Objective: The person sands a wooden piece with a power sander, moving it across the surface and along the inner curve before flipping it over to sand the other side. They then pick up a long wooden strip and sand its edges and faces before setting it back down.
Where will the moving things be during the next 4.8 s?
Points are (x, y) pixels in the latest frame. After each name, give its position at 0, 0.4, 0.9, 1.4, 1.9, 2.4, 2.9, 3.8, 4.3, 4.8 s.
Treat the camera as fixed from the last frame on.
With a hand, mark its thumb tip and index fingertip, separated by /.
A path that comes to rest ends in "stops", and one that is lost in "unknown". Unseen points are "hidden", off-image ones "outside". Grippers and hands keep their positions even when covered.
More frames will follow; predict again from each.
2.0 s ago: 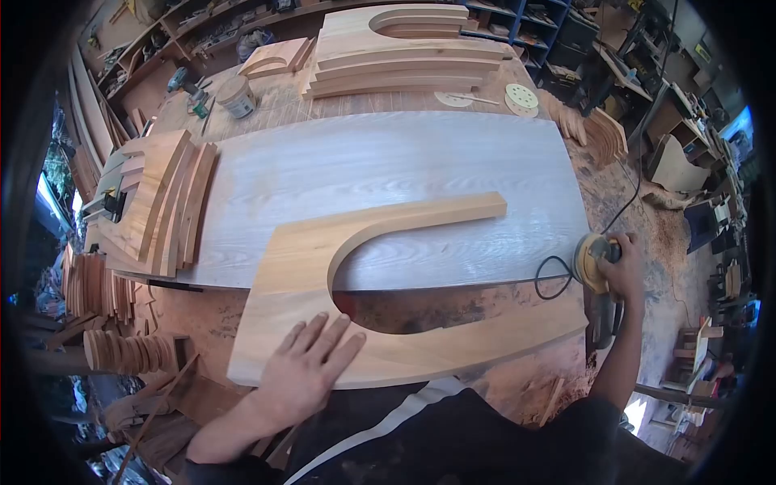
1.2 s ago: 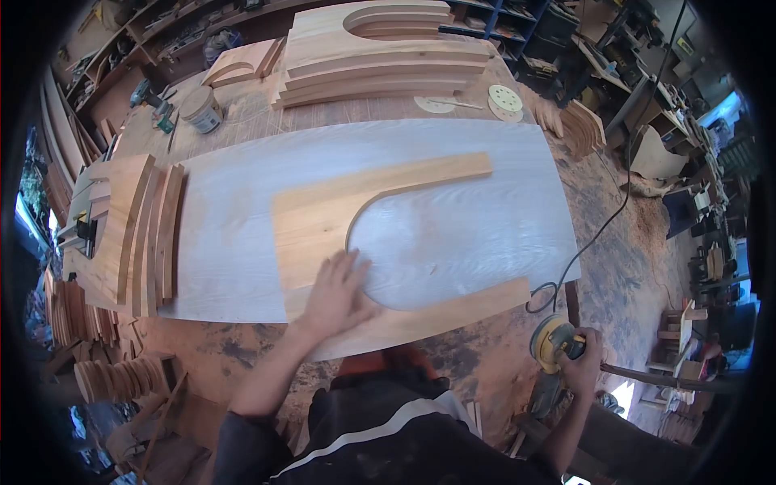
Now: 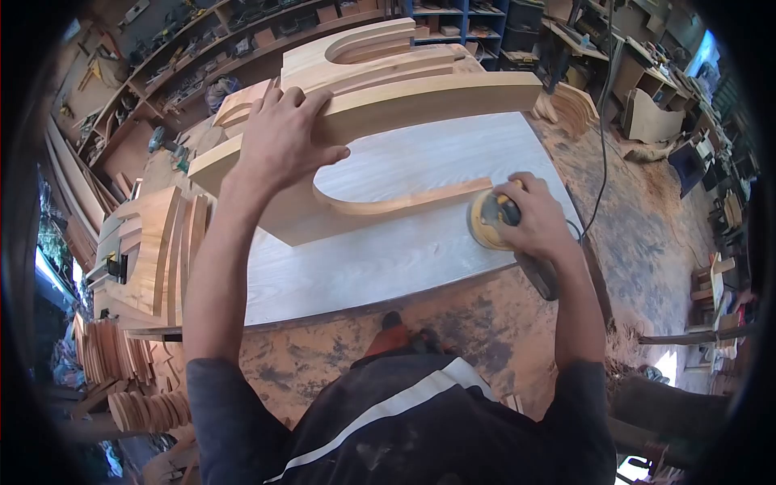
U-shaped wooden piece: (295, 198) (295, 201) (288, 186) (282, 197) (284, 194) (286, 187) (286, 188) (287, 182) stops
yellow and black orbital sander: (497, 218) (467, 187) (431, 188) (394, 196) (389, 196) (391, 192) (412, 187) (415, 184) (398, 184) (401, 188)
left hand: (334, 148)/(324, 92) (340, 157)/(305, 123) (336, 148)/(320, 119) (337, 147)/(317, 120) (332, 147)/(319, 118) (337, 141)/(323, 114) (330, 141)/(323, 113) stops
right hand: (505, 227)/(499, 193) (464, 177)/(452, 155) (419, 171)/(416, 154) (382, 182)/(384, 161) (375, 180)/(378, 159) (379, 174)/(380, 155) (398, 165)/(402, 148) (403, 161)/(407, 146) (385, 164)/(386, 147) (389, 167)/(390, 150)

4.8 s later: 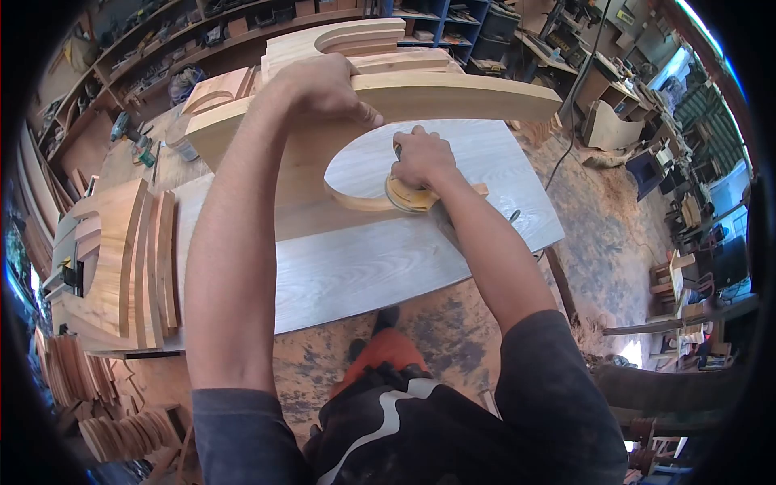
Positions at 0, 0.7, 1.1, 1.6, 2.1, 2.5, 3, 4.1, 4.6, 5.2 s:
U-shaped wooden piece: (301, 170) (303, 174) (302, 169) (302, 166) (302, 164) (302, 163) (301, 161) (303, 159) (305, 159) (313, 156)
yellow and black orbital sander: (412, 188) (427, 188) (413, 188) (408, 185) (402, 188) (409, 187) (410, 188) (405, 185) (455, 177) (478, 178)
right hand: (402, 166)/(400, 148) (423, 162)/(423, 147) (405, 161)/(405, 144) (398, 161)/(399, 144) (393, 162)/(393, 148) (400, 160)/(402, 146) (404, 162)/(404, 147) (397, 163)/(396, 148) (450, 151)/(450, 140) (474, 152)/(476, 141)

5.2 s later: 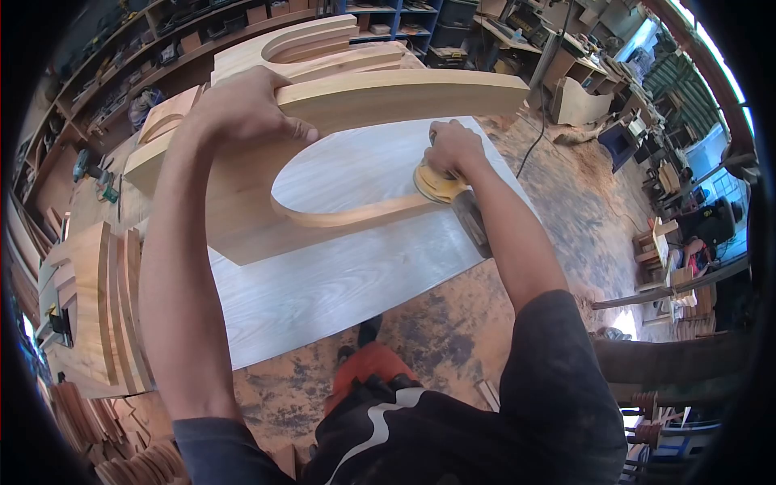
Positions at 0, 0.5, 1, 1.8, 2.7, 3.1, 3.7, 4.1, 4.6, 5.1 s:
yellow and black orbital sander: (441, 178) (444, 181) (440, 180) (449, 188) (458, 185) (465, 189) (413, 196) (372, 206) (379, 203) (367, 212)
right hand: (434, 151)/(435, 138) (440, 158)/(444, 139) (434, 155)/(438, 138) (444, 161)/(447, 145) (456, 159)/(457, 145) (463, 162)/(462, 147) (405, 174)/(401, 155) (362, 185)/(357, 164) (366, 181)/(365, 162) (355, 187)/(352, 168)

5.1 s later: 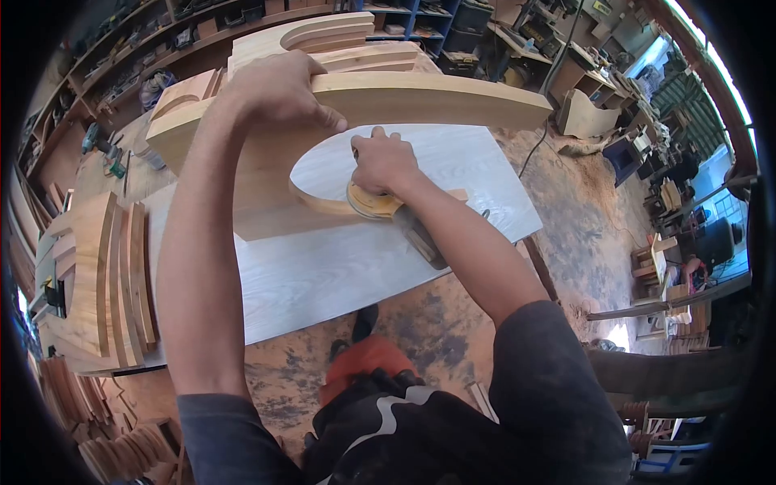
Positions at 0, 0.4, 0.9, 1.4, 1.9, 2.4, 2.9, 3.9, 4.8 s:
yellow and black orbital sander: (376, 196) (382, 190) (374, 200) (377, 198) (433, 186) (456, 184) (464, 183) (382, 203) (367, 204)
right hand: (366, 171)/(364, 154) (371, 168)/(368, 150) (366, 176)/(363, 155) (370, 173)/(369, 153) (430, 160)/(432, 145) (453, 157)/(456, 144) (464, 157)/(467, 146) (370, 184)/(363, 165) (358, 189)/(344, 172)

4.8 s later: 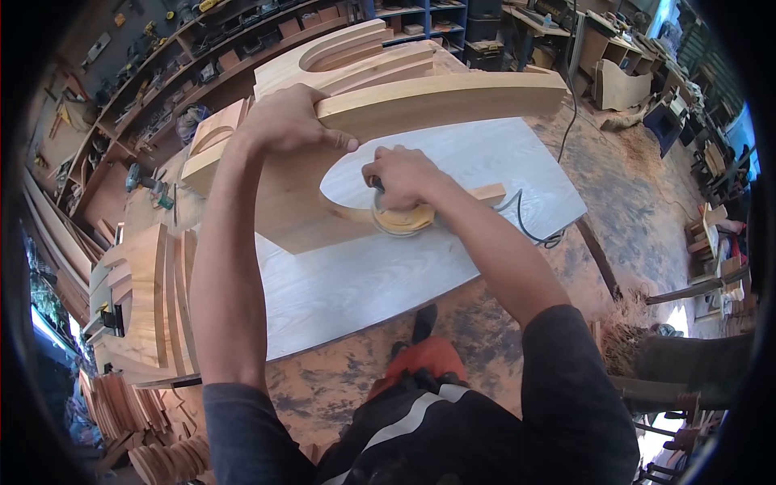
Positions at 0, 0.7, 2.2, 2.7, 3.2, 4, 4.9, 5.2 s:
U-shaped wooden piece: (290, 194) (288, 194) (286, 206) (285, 198) (284, 200) (279, 203) stops
yellow and black orbital sander: (400, 210) (409, 205) (394, 209) (379, 208) (378, 216) (365, 213) (357, 213) (371, 220)
left hand: (354, 152)/(327, 120) (350, 152)/(325, 116) (344, 150)/(322, 116) (351, 154)/(320, 122) (348, 158)/(321, 123) (344, 160)/(316, 126) (341, 163)/(311, 130) (340, 166)/(307, 133)
right hand: (389, 197)/(374, 182) (394, 197)/(381, 185) (391, 205)/(375, 167) (377, 205)/(368, 165) (377, 213)/(366, 174) (373, 213)/(359, 177) (370, 215)/(354, 178) (374, 221)/(359, 183)

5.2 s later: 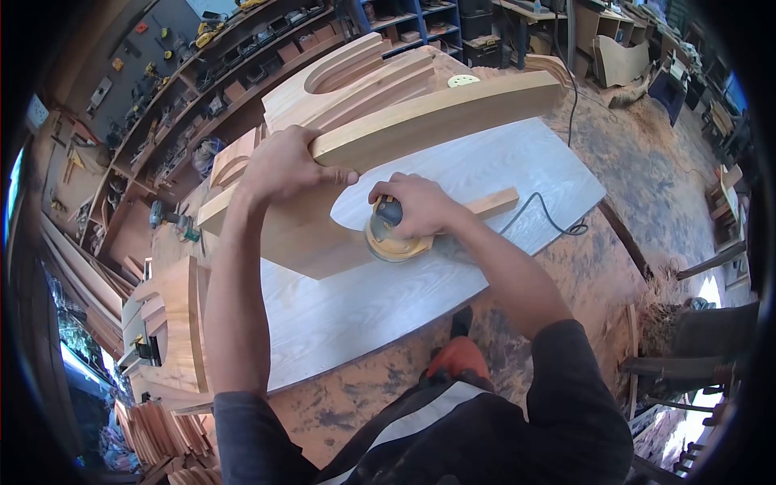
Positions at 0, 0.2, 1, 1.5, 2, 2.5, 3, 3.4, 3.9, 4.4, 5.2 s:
U-shaped wooden piece: (299, 228) (299, 229) (295, 232) (290, 234) (286, 237) stops
yellow and black orbital sander: (395, 232) (379, 231) (402, 230) (410, 227) (411, 233) (401, 229) (397, 233) (366, 237) (374, 242) (362, 241) (372, 241)
left hand: (358, 184)/(322, 156) (356, 184)/(322, 155) (350, 188)/(323, 152) (343, 190)/(320, 154) (340, 196)/(318, 156) (338, 199)/(313, 162) (335, 197)/(313, 161) (335, 197)/(313, 159) (336, 200)/(309, 165) (335, 201)/(307, 169) (332, 202)/(308, 175)
right hand: (398, 232)/(379, 198) (392, 233)/(374, 197) (399, 236)/(377, 210) (406, 229)/(385, 206) (407, 235)/(384, 216) (401, 234)/(377, 218) (396, 231)/(375, 215) (373, 235)/(361, 205) (378, 245)/(362, 215) (373, 243)/(361, 209) (372, 241)/(359, 210)

